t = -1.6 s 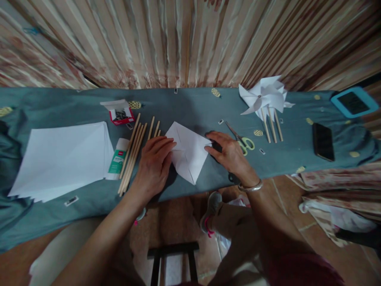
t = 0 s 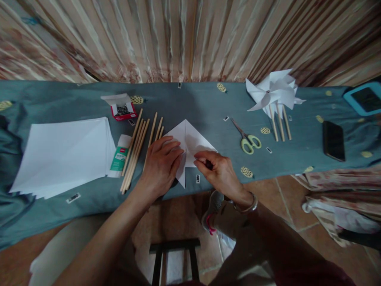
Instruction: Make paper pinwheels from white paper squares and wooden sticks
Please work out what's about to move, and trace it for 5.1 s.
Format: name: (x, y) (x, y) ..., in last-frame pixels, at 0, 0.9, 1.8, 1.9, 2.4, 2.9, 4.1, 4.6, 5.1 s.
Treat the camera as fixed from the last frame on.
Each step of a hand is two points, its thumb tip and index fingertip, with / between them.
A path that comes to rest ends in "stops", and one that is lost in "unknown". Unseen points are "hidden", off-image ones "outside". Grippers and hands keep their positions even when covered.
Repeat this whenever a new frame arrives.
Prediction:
white folded paper pinwheel: (186, 152) (186, 152) (186, 150) (186, 151) (186, 151) (186, 151) (180, 159) (182, 156) (182, 161)
left hand: (180, 156)/(185, 153) (185, 159)/(190, 154) (187, 157)/(190, 157) (187, 156)/(190, 156) (183, 152)/(188, 151) (189, 157)/(190, 156) (164, 151)/(166, 137) (163, 148)/(165, 130) (164, 150)/(167, 131)
right hand: (197, 161)/(193, 160) (196, 161)/(193, 160) (196, 161)/(192, 162) (196, 161)/(192, 162) (196, 163)/(191, 158) (196, 159)/(193, 155) (210, 154)/(206, 149) (192, 139)/(188, 120) (207, 147)/(203, 137)

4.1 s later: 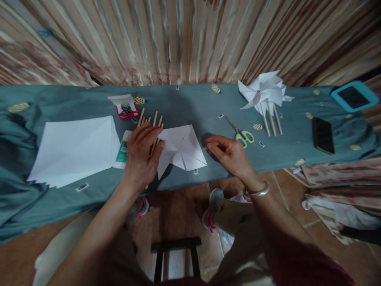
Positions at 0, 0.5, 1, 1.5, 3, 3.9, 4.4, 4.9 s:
white folded paper pinwheel: (179, 150) (180, 149) (181, 154) (193, 155) (191, 151) stops
left hand: (164, 142)/(166, 131) (163, 139)/(165, 124) (164, 141)/(166, 125) (188, 159)/(194, 157) (190, 168)/(193, 165) (189, 169)/(200, 156) (189, 168)/(199, 156) (189, 163)/(198, 153)
right hand: (206, 146)/(203, 143) (190, 134)/(186, 117) (204, 142)/(200, 133) (201, 182)/(194, 168) (199, 160)/(198, 158) (200, 159)/(198, 160) (200, 159)/(197, 160) (201, 155)/(200, 157)

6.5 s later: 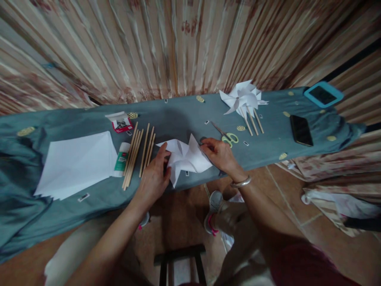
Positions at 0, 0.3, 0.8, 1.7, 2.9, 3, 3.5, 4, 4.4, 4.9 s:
white folded paper pinwheel: (183, 157) (181, 150) (184, 150) (183, 158) stops
left hand: (169, 166)/(168, 142) (164, 151)/(160, 128) (163, 148)/(165, 126) (161, 153)/(164, 135) (181, 173)/(183, 149) (181, 172)/(182, 149) (176, 166)/(180, 151) (172, 166)/(178, 153) (174, 167)/(181, 153) (180, 170)/(187, 155)
right hand: (202, 147)/(200, 144) (202, 148)/(199, 148) (203, 142)/(192, 132) (195, 182)/(190, 177) (193, 167)/(190, 168) (192, 166)/(189, 167) (193, 164)/(191, 162) stops

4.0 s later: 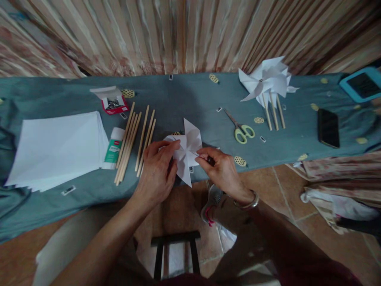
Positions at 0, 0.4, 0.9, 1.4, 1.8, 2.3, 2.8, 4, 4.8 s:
left hand: (174, 161)/(182, 146) (176, 162)/(185, 146) (183, 166)/(193, 149) (185, 165)/(194, 150) (179, 163)/(188, 145) (184, 164)/(193, 149) (184, 160)/(192, 148) (177, 159)/(186, 141) (178, 160)/(185, 143)
right hand: (198, 158)/(196, 154) (197, 157)/(195, 152) (198, 157)/(196, 154) (198, 157)/(196, 155) (198, 157)/(196, 155) (197, 156)/(195, 154) (197, 156)/(196, 154) (186, 148)/(193, 128) (184, 149)/(186, 137)

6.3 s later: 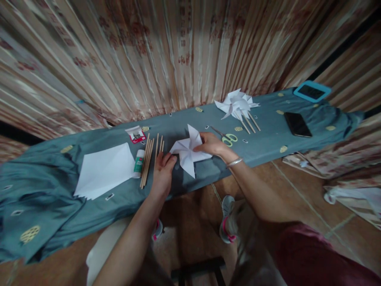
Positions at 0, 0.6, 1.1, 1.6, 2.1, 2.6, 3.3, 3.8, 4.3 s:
white folded paper pinwheel: (190, 149) (183, 151) (183, 153) (165, 146) (174, 147) (176, 147) (177, 147) (177, 147) (171, 144)
left hand: (173, 158)/(166, 151) (185, 154)/(185, 153) (185, 153)/(182, 153) (168, 147)/(164, 144) (175, 149)/(172, 148) (177, 149)/(174, 148) (178, 149)/(175, 148) (178, 149)/(175, 148) (173, 147)/(170, 147)
right hand: (194, 150)/(192, 144) (187, 153)/(187, 145) (186, 153)/(183, 145) (189, 162)/(178, 153) (182, 155)/(179, 156) (183, 152)/(182, 151) (184, 152)/(182, 151) (184, 152)/(183, 151) (204, 131)/(203, 132)

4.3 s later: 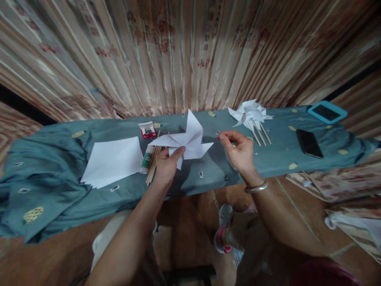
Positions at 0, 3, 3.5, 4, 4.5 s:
white folded paper pinwheel: (185, 145) (98, 134) (129, 129) (159, 129) (172, 133)
left hand: (187, 148)/(183, 147) (100, 134)/(91, 126) (132, 131)/(126, 127) (163, 131)/(157, 131) (174, 135)/(170, 136)
right hand: (220, 136)/(218, 137) (152, 127)/(151, 128) (165, 138)/(166, 137) (194, 147)/(192, 150) (195, 150)/(190, 148)

